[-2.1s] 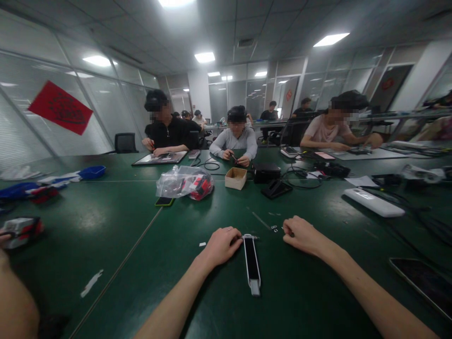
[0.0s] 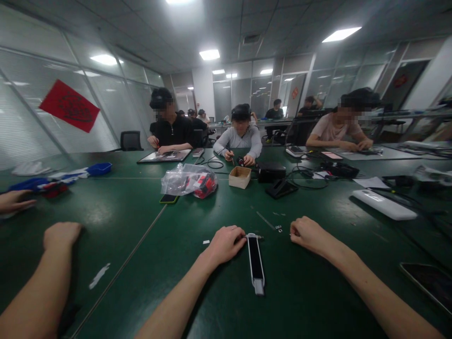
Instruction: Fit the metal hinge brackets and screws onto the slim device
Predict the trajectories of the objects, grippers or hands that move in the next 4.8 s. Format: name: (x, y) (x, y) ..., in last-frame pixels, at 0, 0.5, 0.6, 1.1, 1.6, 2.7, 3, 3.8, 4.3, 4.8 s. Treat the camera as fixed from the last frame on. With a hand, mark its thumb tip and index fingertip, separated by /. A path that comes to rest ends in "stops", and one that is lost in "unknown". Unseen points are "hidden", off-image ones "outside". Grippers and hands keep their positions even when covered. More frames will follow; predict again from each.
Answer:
left hand: (245, 239)/(245, 239) (245, 240)/(245, 239) (245, 240)/(245, 239) (245, 239)/(245, 239) (244, 239)/(245, 238) (258, 245)/(259, 242) (258, 244)/(257, 242) (239, 229)/(242, 230) (238, 232)/(242, 234) (239, 234)/(243, 236)
right hand: (291, 234)/(293, 237) (290, 232)/(293, 237) (289, 232)/(293, 237) (289, 229)/(293, 235) (282, 230)/(283, 235) (261, 241)/(259, 246) (261, 240)/(259, 245) (270, 232)/(264, 230) (269, 235)/(264, 232) (268, 238)/(262, 237)

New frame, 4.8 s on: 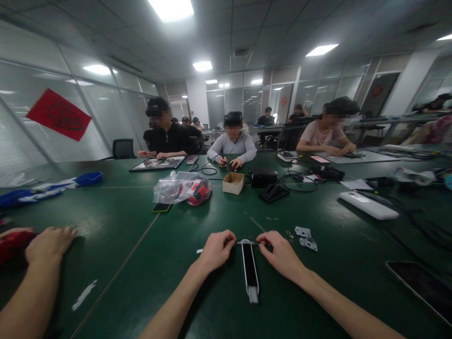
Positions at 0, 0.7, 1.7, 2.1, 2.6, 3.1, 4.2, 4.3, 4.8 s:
left hand: (233, 242)/(237, 244) (234, 242)/(239, 244) (239, 246)/(242, 236) (249, 249)/(252, 247) (250, 252)/(253, 248) (232, 246)/(233, 243) (238, 245)/(239, 244) stops
right hand: (261, 244)/(256, 244) (259, 245)/(255, 246) (258, 244)/(255, 243) (257, 248)/(254, 248) (255, 247)/(254, 248) (264, 243)/(260, 242) (275, 235)/(272, 236) (287, 229)/(284, 230) (294, 240)/(290, 241)

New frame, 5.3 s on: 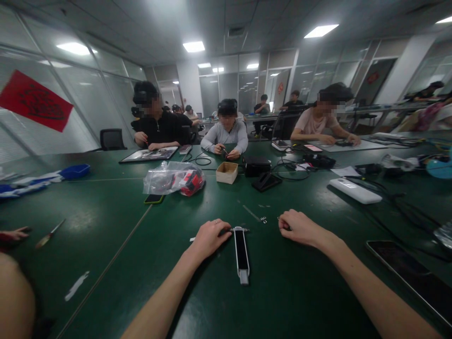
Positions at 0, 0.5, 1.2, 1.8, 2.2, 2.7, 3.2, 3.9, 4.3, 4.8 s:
left hand: (230, 234)/(231, 230) (239, 237)/(239, 230) (242, 239)/(244, 234) (226, 232)/(227, 230) (226, 233)/(228, 231) (228, 232)/(229, 231) (230, 234)/(231, 231) stops
right hand: (283, 229)/(283, 231) (247, 233)/(248, 238) (243, 236)/(243, 239) (252, 228)/(251, 229) (251, 232)/(249, 232) (251, 231)/(248, 232) (250, 231)/(249, 232) (265, 220)/(263, 221) (278, 216)/(275, 216) (265, 222)/(263, 221)

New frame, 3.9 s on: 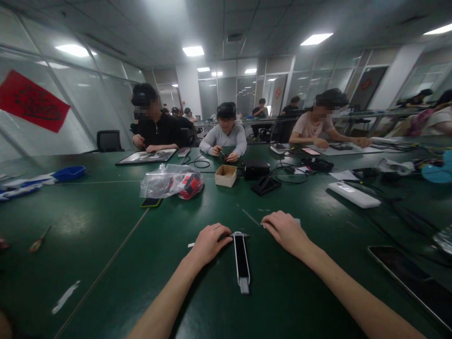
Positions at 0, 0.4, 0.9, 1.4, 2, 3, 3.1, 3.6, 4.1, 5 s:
left hand: (231, 238)/(231, 235) (230, 239)/(231, 235) (231, 239)/(231, 234) (232, 240)/(231, 232) (241, 243)/(244, 239) (224, 237)/(227, 235) (225, 238)/(227, 236) (226, 238)/(227, 238) (228, 238)/(229, 236) (229, 238)/(231, 235)
right hand: (265, 224)/(263, 225) (278, 220)/(275, 221) (265, 226)/(263, 225) (266, 222)/(265, 225) (245, 240)/(244, 245) (253, 234)/(250, 233) (251, 235)/(249, 235) stops

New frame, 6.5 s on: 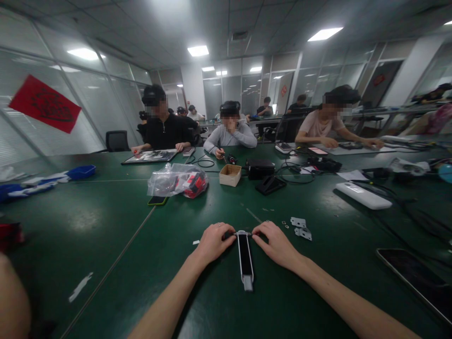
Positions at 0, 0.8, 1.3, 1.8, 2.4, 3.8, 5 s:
right hand: (254, 235)/(252, 236) (290, 215)/(285, 215) (288, 221)/(282, 220) (287, 221)/(285, 221) (300, 219)/(299, 220) (338, 214)/(338, 212) unknown

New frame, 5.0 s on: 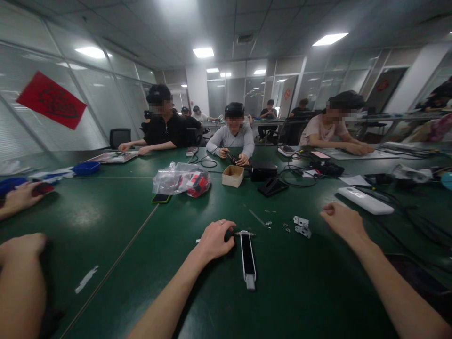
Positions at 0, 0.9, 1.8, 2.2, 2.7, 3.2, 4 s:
silver metal hinge bracket: (303, 231) (303, 231) (303, 231) (303, 231) (303, 231) (304, 229) (236, 224)
left hand: (232, 238)/(237, 227) (247, 238)/(248, 236) (232, 235)/(234, 234) (235, 236)/(238, 235) (237, 235)/(239, 233) (237, 236)/(238, 228) (236, 225)/(236, 222)

